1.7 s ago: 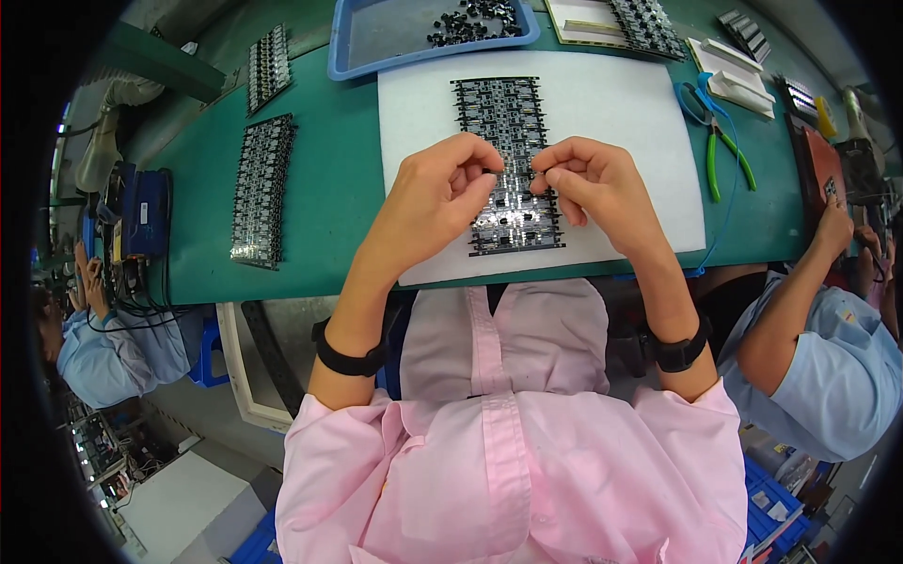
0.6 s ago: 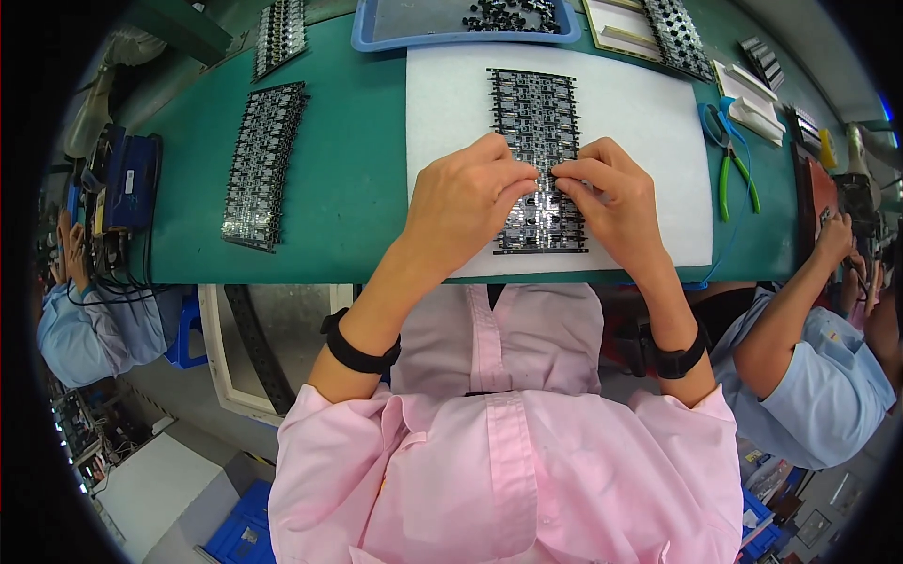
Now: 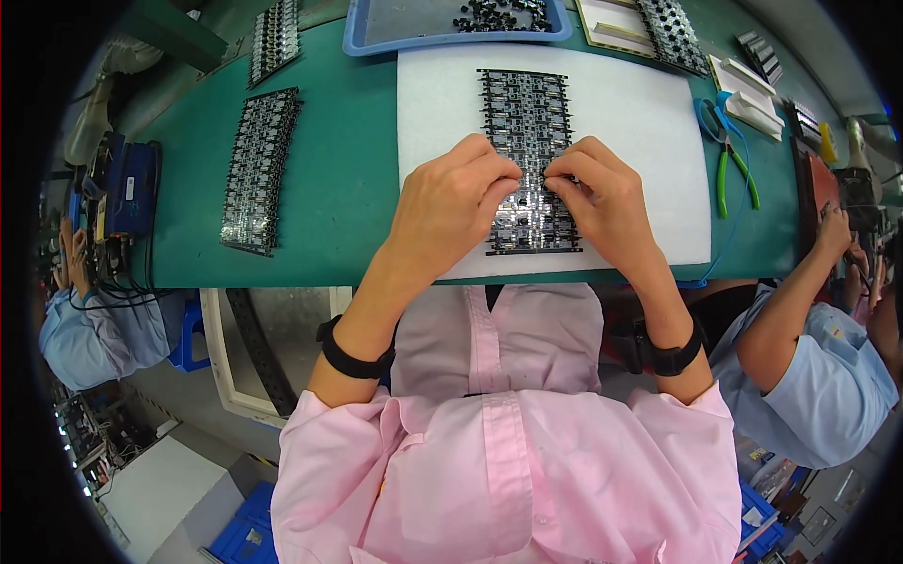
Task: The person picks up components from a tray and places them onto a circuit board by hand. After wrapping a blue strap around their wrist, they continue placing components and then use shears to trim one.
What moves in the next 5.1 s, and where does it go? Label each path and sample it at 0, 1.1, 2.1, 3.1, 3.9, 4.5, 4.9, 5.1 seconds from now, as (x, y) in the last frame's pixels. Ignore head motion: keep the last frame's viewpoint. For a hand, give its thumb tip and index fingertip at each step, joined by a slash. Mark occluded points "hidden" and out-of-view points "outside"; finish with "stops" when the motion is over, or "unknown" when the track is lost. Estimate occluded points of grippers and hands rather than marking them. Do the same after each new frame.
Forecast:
small black component: (519, 179) (567, 170) (580, 160) (599, 164) (604, 167) hidden hidden hidden
small black component: (545, 179) (604, 167) (629, 174) (645, 170) (645, 172) hidden hidden hidden
left hand: (510, 185)/(511, 177) (556, 173)/(560, 164) (572, 158)/(574, 152) (590, 161)/(593, 158) (595, 168)/(598, 162) (497, 434)/(493, 425) (428, 455)/(427, 444) (413, 445)/(412, 434)
right hand: (555, 180)/(553, 173) (624, 181)/(613, 167) (644, 181)/(638, 173) (659, 176)/(654, 172) (658, 177)/(654, 172) (613, 401)/(602, 397) (566, 410)/(555, 406) (558, 403)/(546, 399)

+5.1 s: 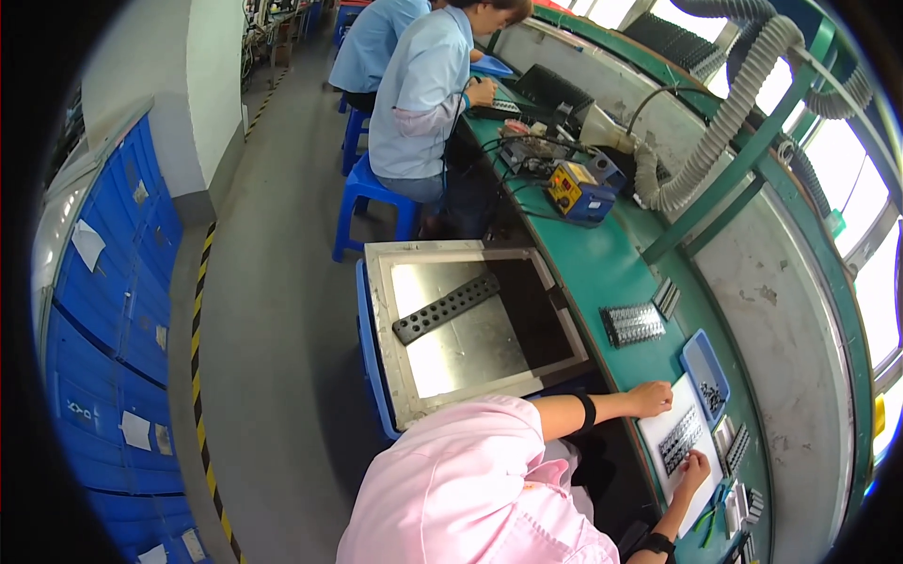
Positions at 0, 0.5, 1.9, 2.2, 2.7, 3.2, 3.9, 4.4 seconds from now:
small black component: hidden hidden hidden hidden hidden (750, 363) (728, 387) (721, 379)
small black component: hidden hidden hidden hidden hidden (750, 393) (734, 402) (724, 395)
left hand: (667, 409)/(664, 408) (689, 404)/(690, 400) (746, 347)/(744, 345) (751, 346)/(748, 343) (750, 344)/(747, 344) (749, 364)/(746, 364) (727, 385)/(727, 386) (718, 377)/(722, 375)
right hand: (693, 455)/(689, 451) (712, 442)/(706, 448) (751, 358)/(750, 358) (756, 357)/(753, 357) (764, 358)/(762, 358) (752, 395)/(749, 394) (735, 405)/(736, 403) (724, 400)/(727, 395)

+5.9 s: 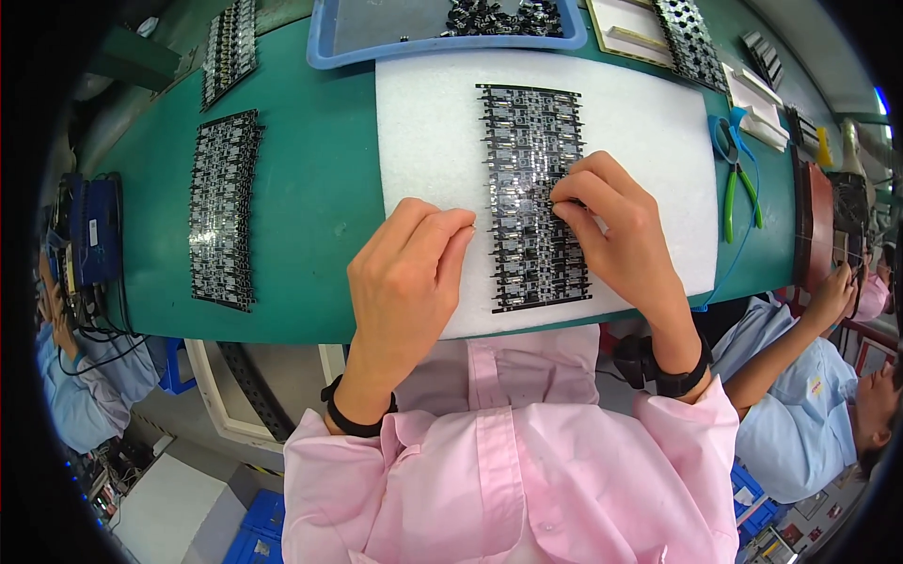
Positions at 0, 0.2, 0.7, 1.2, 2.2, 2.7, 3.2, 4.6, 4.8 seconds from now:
small black component: (473, 224) (487, 231) (616, 236) (643, 224) (648, 196) (651, 190) hidden hidden hidden
small black component: (552, 203) (570, 207) hidden hidden hidden hidden hidden hidden hidden
left hand: (466, 233)/(462, 224) (475, 238)/(475, 229) (602, 233)/(608, 225) (634, 223)/(640, 212) (638, 192)/(649, 185) (641, 188)/(652, 178) (638, 214)/(651, 193) outside/(498, 540) (454, 20)/outside
right hand: (565, 209)/(562, 197) (590, 216)/(579, 198) (684, 291)/(683, 268) (702, 290)/(708, 264) (706, 260)/(710, 239) (702, 255)/(705, 233) (701, 269)/(703, 250) (686, 125)/(663, 110) (613, 15)/(588, 4)

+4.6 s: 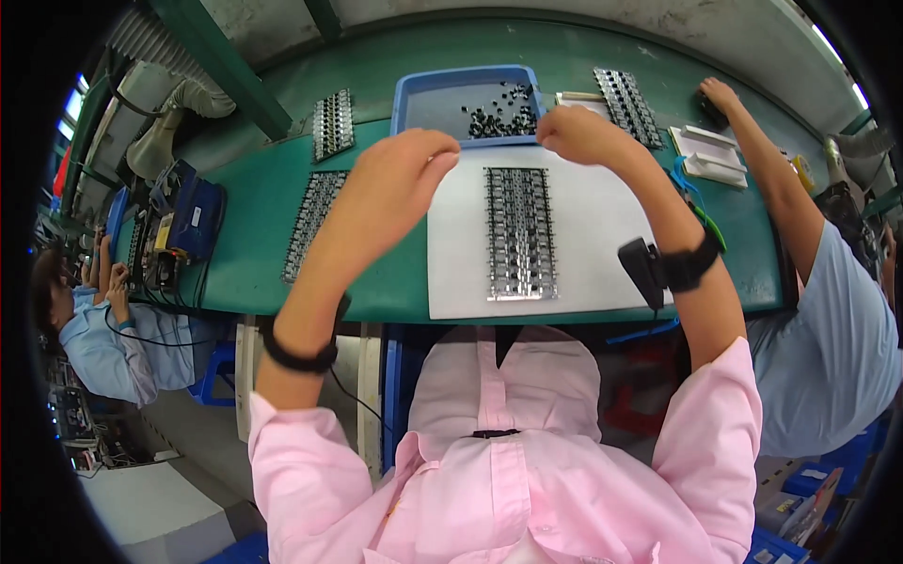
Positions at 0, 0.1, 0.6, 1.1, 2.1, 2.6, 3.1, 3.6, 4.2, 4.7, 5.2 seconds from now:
small black component: hidden hidden hidden hidden hidden (543, 212) (549, 211) (550, 207) (518, 201) stops
left hand: (435, 168)/(443, 155) (461, 125)/(458, 115) (483, 161)/(484, 151) (462, 140)/(455, 135) (423, 287)/(433, 278) (471, 224)/(476, 225) (470, 220)/(468, 217) (470, 221)/(468, 217) (461, 224)/(457, 220) stops
right hand: (551, 150)/(545, 148) (527, 115)/(520, 112) (483, 152)/(485, 141) (472, 129)/(479, 131) (557, 258)/(550, 252) (546, 216)/(544, 212) (555, 215)/(553, 209) (554, 211)/(551, 205) (526, 203)/(521, 197) (520, 206)/(516, 201) unknown

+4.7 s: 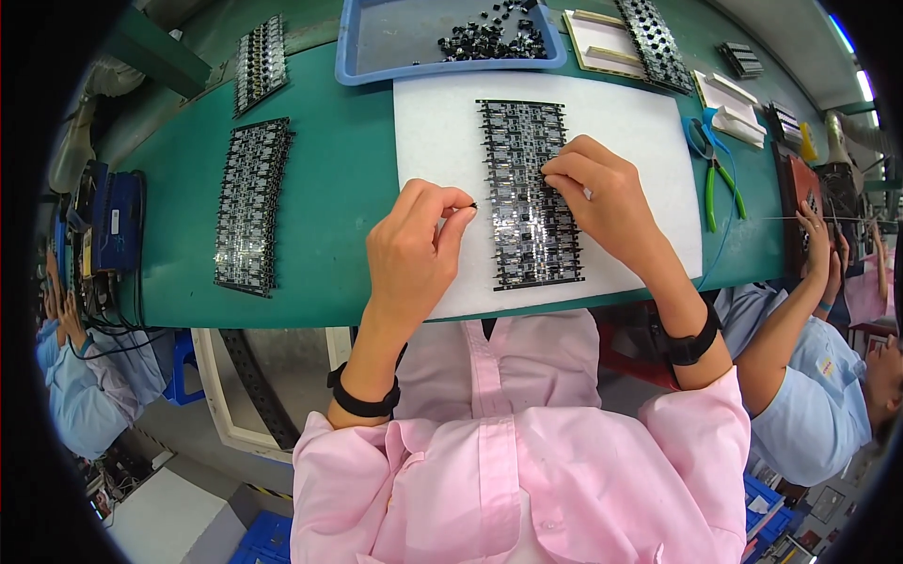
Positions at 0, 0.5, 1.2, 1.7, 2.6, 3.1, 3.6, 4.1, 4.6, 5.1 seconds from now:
small black component: (473, 206) (472, 205) (475, 211) (501, 201) (482, 203) (473, 204) (529, 195) (590, 176) (605, 172) hidden
small black component: (545, 175) (546, 177) (548, 179) (568, 184) (544, 177) (538, 180) hidden hidden hidden hidden
left hand: (466, 209)/(461, 208) (465, 209)/(457, 208) (467, 216)/(462, 212) (493, 206)/(488, 202) unknown

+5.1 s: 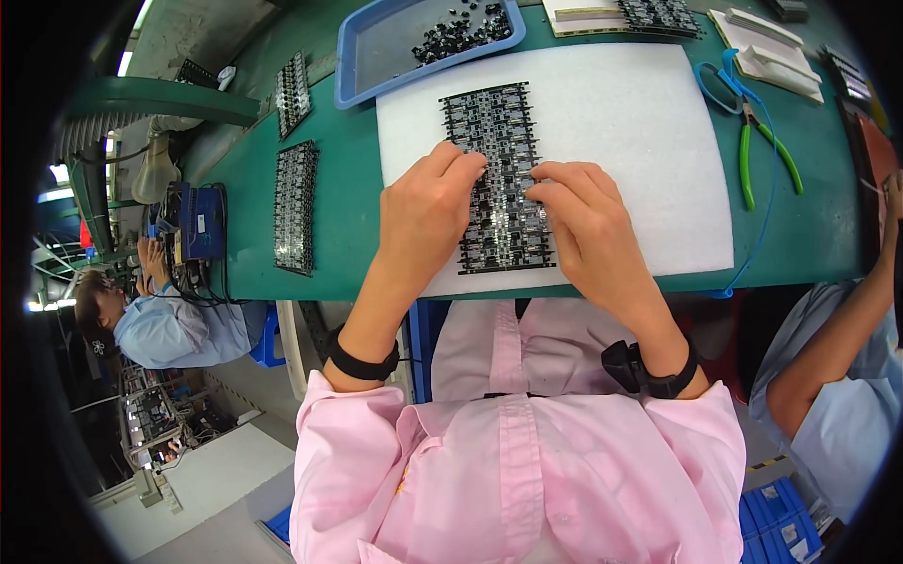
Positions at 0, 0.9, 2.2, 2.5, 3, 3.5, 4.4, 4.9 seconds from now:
small black component: hidden hidden hidden hidden hidden (348, 244) (375, 185) (405, 160)
small black component: hidden hidden hidden hidden hidden (491, 192) (454, 135) hidden
left hand: (475, 172)/(476, 164) (371, 107)/(362, 100) (347, 306)/(348, 301) (359, 342)/(368, 343) (377, 371)/(391, 368) (344, 251)/(346, 243) (372, 192)/(366, 182) (396, 165)/(397, 153)
right hand: (558, 208)/(542, 194) (410, 76)/(410, 58) (304, 348)/(309, 341) (337, 447)/(339, 438) (438, 480)/(431, 464) (501, 197)/(492, 181) (461, 134)/(453, 127) (717, 90)/(731, 82)

